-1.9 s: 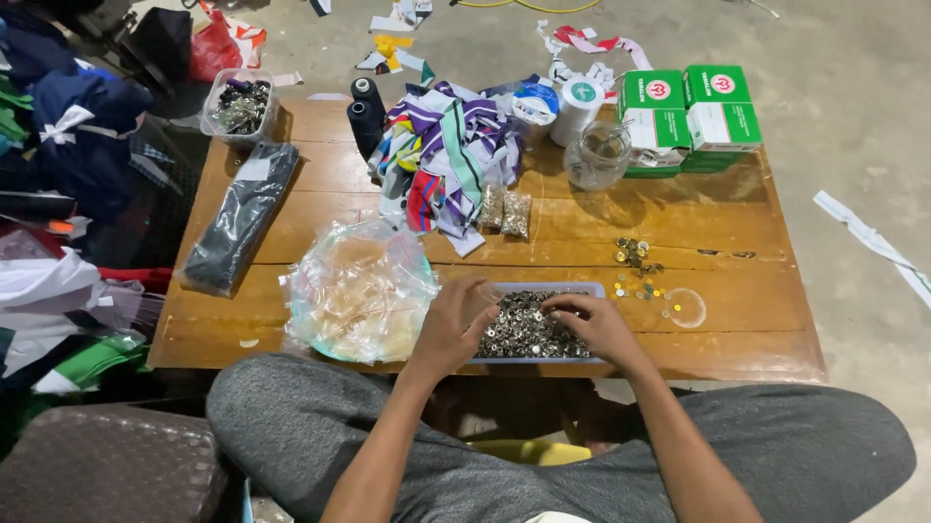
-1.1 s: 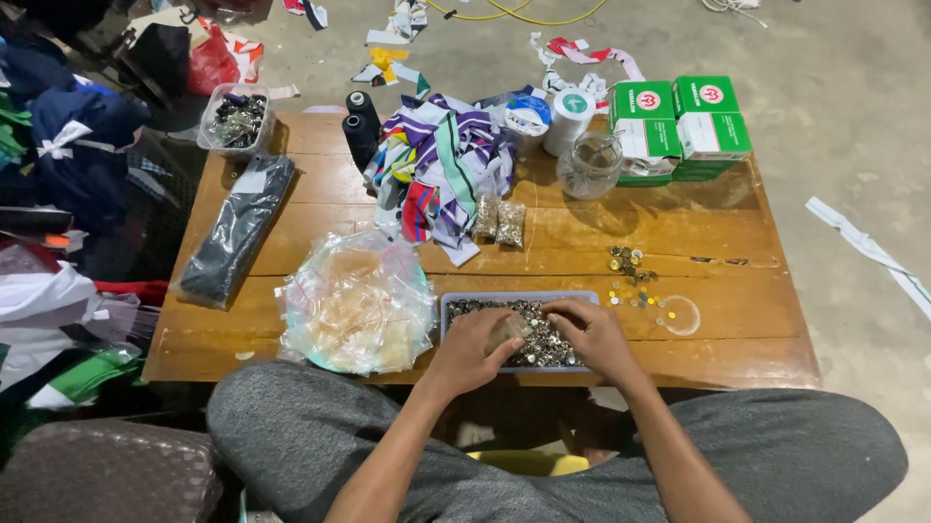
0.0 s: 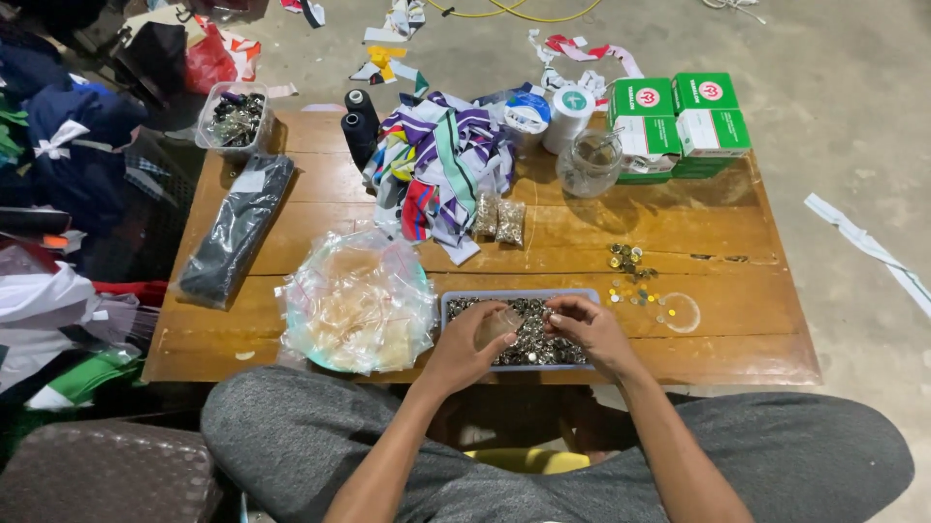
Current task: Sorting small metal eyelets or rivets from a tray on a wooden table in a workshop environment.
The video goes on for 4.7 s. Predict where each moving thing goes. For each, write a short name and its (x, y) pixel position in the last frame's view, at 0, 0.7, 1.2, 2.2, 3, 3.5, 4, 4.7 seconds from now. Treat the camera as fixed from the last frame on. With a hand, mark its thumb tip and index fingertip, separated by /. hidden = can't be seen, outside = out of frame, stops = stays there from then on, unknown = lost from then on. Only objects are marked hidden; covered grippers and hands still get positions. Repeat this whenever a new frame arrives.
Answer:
small clear plastic bag: (498, 324) (510, 337) (514, 337) (497, 318) (508, 328) (512, 336) stops
left hand: (515, 337)/(506, 307) (526, 345)/(521, 319) (525, 346)/(522, 319) (518, 326)/(505, 301) (525, 340)/(516, 313) (528, 348)/(521, 317) stops
right hand: (551, 321)/(548, 304) (544, 322)/(538, 313) (544, 331)/(531, 314) (549, 320)/(539, 310) (563, 307)/(554, 300) (547, 339)/(541, 329) (555, 321)/(548, 315) (545, 321)/(534, 316)

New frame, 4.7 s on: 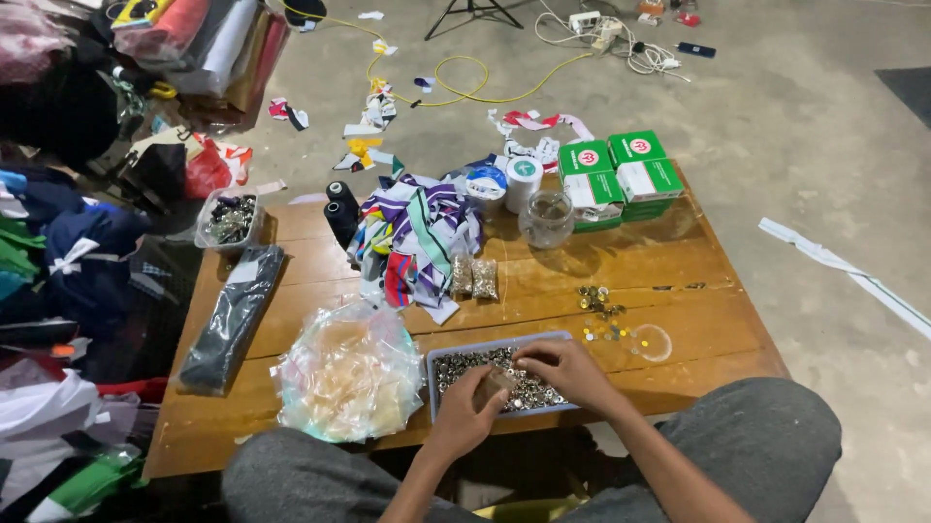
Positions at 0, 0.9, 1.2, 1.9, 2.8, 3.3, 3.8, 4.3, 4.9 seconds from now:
small clear plastic bag: (493, 386) (471, 375) (478, 377) (495, 384) (464, 369) stops
left hand: (505, 391)/(500, 370) (487, 374)/(480, 356) (496, 380)/(485, 362) (506, 393)/(498, 369) (481, 368)/(473, 352) stops
right hand: (519, 364)/(510, 361) (510, 378)/(503, 373) (518, 369)/(514, 361) (517, 374)/(517, 370) (501, 387)/(496, 378) (496, 369)/(500, 375) (496, 362)/(516, 383) (519, 347)/(527, 367) (543, 311)/(517, 345)

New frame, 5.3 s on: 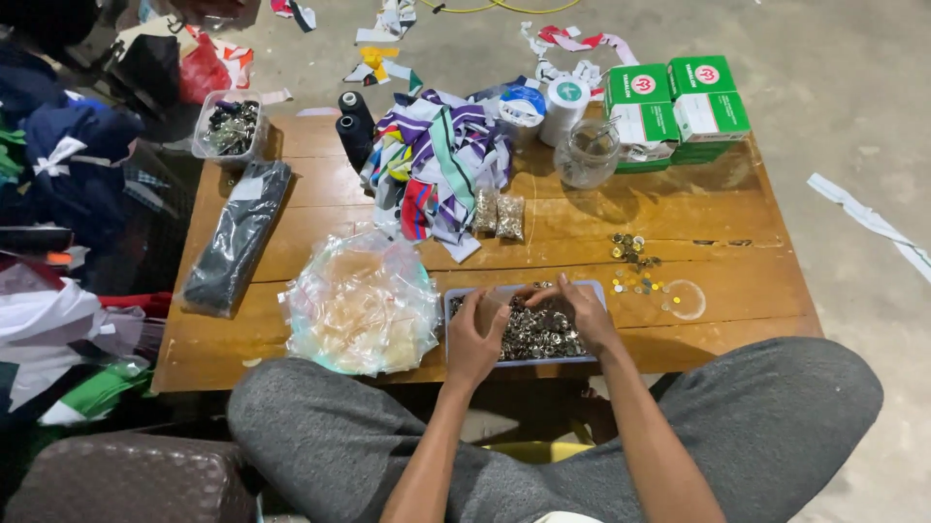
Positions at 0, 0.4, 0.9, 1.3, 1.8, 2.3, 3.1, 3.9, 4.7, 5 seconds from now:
small clear plastic bag: (490, 309) (497, 310) (498, 314) (498, 314) (500, 315) (508, 324) (502, 318) stops
left hand: (509, 306)/(495, 291) (518, 309)/(501, 294) (516, 312)/(501, 297) (516, 314)/(502, 297) (522, 316)/(507, 298) (529, 330)/(514, 304) (521, 322)/(507, 297) stops
right hand: (561, 272)/(527, 299) (560, 268)/(539, 282) (551, 280)/(536, 284) (553, 317)/(540, 292) (539, 305)/(537, 290) (531, 314)/(523, 298) (546, 321)/(536, 305) (545, 300)/(549, 290) (537, 313)/(549, 309) (541, 318)/(539, 305)

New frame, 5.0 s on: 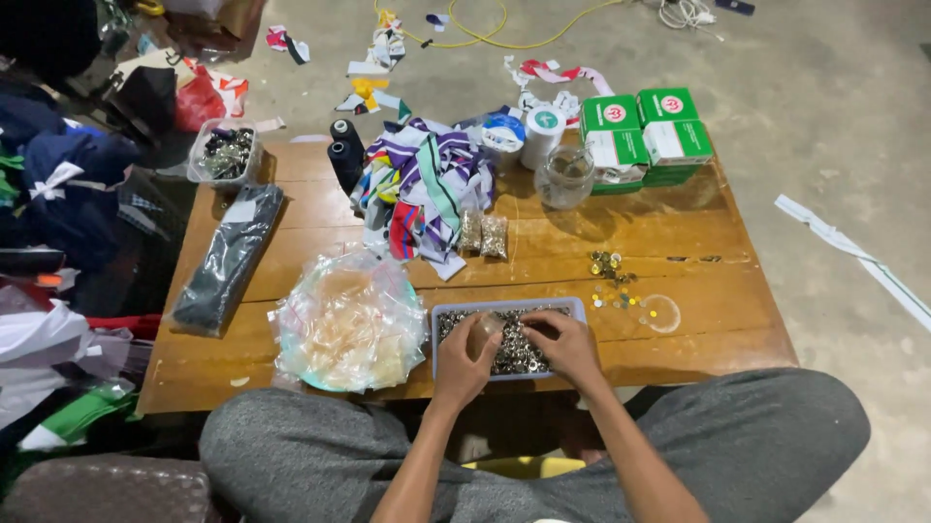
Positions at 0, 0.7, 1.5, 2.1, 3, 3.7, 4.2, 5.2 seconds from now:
small clear plastic bag: (484, 333) (485, 332) (484, 329) (487, 332) (487, 332) (489, 335) (489, 333) (504, 348)
left hand: (502, 332)/(488, 314) (501, 330)/(489, 312) (497, 331)/(486, 311) (501, 333)/(492, 313) (505, 331)/(489, 315) (508, 333)/(495, 316) (506, 332)/(492, 315) (524, 344)/(515, 331)
right hand: (521, 333)/(519, 320) (538, 343)/(534, 339) (537, 341)/(538, 336) (539, 329)/(533, 324) (537, 334)/(532, 326) (533, 335)/(529, 325) (527, 330)/(531, 314) (526, 335)/(522, 330)

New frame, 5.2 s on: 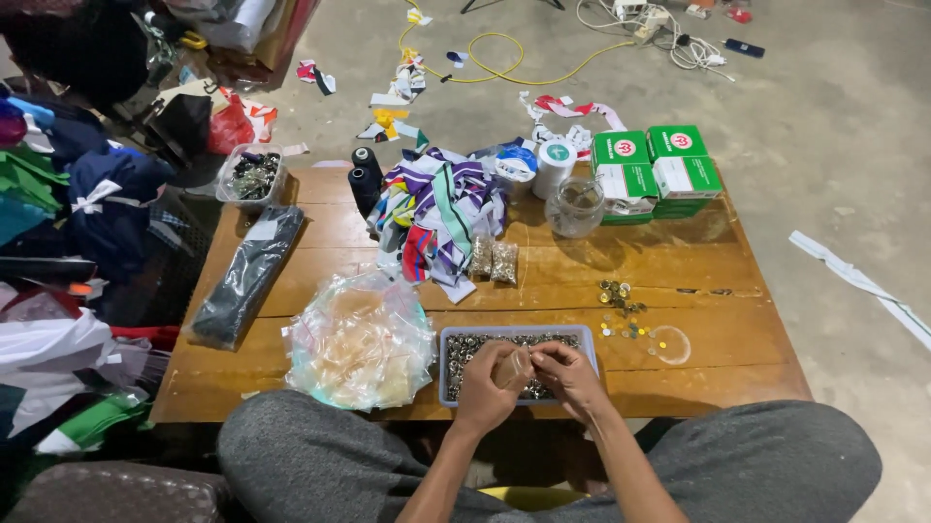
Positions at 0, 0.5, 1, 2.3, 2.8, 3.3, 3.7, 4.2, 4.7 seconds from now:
small clear plastic bag: (512, 369) (507, 366) (512, 368) (521, 392) (522, 395) (521, 393) (509, 381) (505, 364) (506, 367)
left hand: (532, 366)/(524, 353) (529, 360)/(526, 354) (536, 369)/(529, 355) (514, 386)/(521, 374) (524, 383)/(523, 368) (514, 378)/(519, 371) (514, 371)/(515, 356) (529, 366)/(516, 361) (522, 373)/(515, 362)
right hand: (535, 357)/(531, 352) (524, 359)/(531, 360) (528, 362)/(538, 361) (524, 374)/(524, 365) (524, 372)/(526, 361) (523, 371)/(525, 360) (533, 365)/(530, 361) (527, 353)/(525, 346) (526, 380)/(510, 368)

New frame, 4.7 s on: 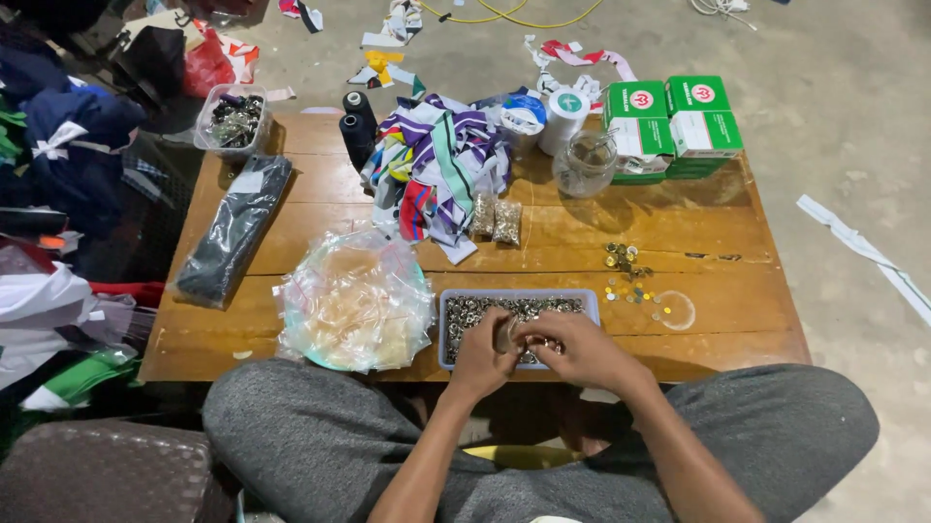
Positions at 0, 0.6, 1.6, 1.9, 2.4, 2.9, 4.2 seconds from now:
small clear plastic bag: (508, 334) (498, 316) (508, 324) (510, 324) (500, 313) (494, 318) (491, 315)
left hand: (525, 340)/(517, 329) (520, 333)/(500, 308) (529, 346)/(510, 314) (535, 345)/(513, 318) (525, 323)/(509, 308) (519, 325)/(503, 309) (522, 319)/(501, 302)
right hand: (530, 349)/(514, 336) (542, 338)/(529, 328) (542, 323)/(537, 317) (543, 313)/(539, 307) (543, 335)/(535, 324) (537, 322)/(529, 307) (526, 334)/(521, 320)

